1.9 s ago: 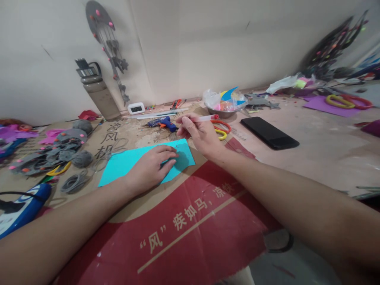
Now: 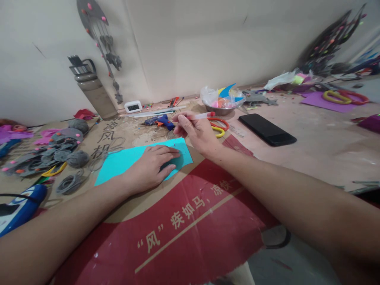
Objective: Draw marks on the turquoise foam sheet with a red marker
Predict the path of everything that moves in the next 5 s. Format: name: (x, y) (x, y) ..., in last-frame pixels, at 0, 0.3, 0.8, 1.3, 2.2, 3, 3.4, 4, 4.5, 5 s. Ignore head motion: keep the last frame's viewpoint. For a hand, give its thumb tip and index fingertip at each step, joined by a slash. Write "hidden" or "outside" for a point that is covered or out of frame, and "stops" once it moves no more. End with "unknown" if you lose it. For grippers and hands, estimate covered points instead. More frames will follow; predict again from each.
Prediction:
red marker with translucent barrel: (196, 116) (196, 117) (196, 117) (196, 117) (196, 117) (194, 119) (183, 132) (182, 136) (191, 123) (194, 116)
left hand: (176, 166)/(182, 159) (176, 167)/(182, 159) (175, 163)/(179, 158) (177, 166)/(181, 160) (173, 160)/(177, 157) (188, 179)/(185, 164) (167, 184)/(169, 171) (149, 180)/(153, 170) (177, 176)/(180, 165) (171, 158)/(178, 153)
right hand: (178, 115)/(173, 121) (178, 114)/(173, 122) (178, 114)/(173, 123) (178, 115)/(173, 123) (178, 115)/(173, 122) (178, 117)/(174, 123) (170, 131)/(167, 136) (169, 136)/(170, 143) (178, 120)/(176, 127) (180, 114)/(175, 123)

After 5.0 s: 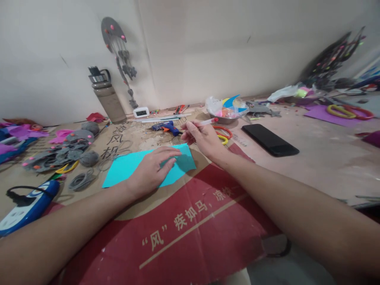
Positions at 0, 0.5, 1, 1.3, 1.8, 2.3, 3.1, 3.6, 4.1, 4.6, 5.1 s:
red marker with translucent barrel: (200, 123) (201, 123) (201, 124) (200, 124) (199, 125) (203, 126) (198, 132) (199, 130) (197, 121) (206, 127) (203, 131)
left hand: (177, 161)/(184, 157) (182, 173)/(187, 167) (165, 151)/(171, 150) (159, 147)/(164, 145) (180, 173)/(185, 166) (182, 177)/(186, 167) stops
right hand: (187, 121)/(181, 129) (187, 121)/(181, 129) (186, 121)/(181, 130) (186, 121)/(182, 130) (191, 116)/(183, 129) (181, 126)/(179, 132) (181, 130)/(178, 135) (181, 128)/(178, 134) (178, 123)/(176, 126) (188, 131)/(189, 138) (187, 135)/(188, 141)

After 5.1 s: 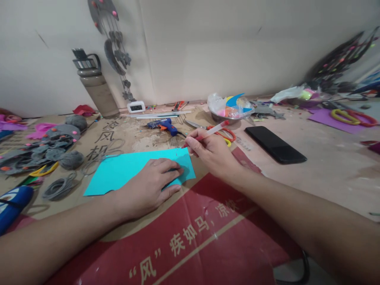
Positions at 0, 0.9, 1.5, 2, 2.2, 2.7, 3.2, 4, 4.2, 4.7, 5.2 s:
red marker with translucent barrel: (207, 134) (206, 134) (201, 137) (201, 141) (201, 141) (199, 142) stops
right hand: (187, 138)/(188, 145) (187, 138)/(189, 148) (185, 143)/(191, 154) (187, 146)/(191, 156) (187, 147)/(191, 157) (186, 149)/(191, 158) (185, 150)/(190, 159) stops

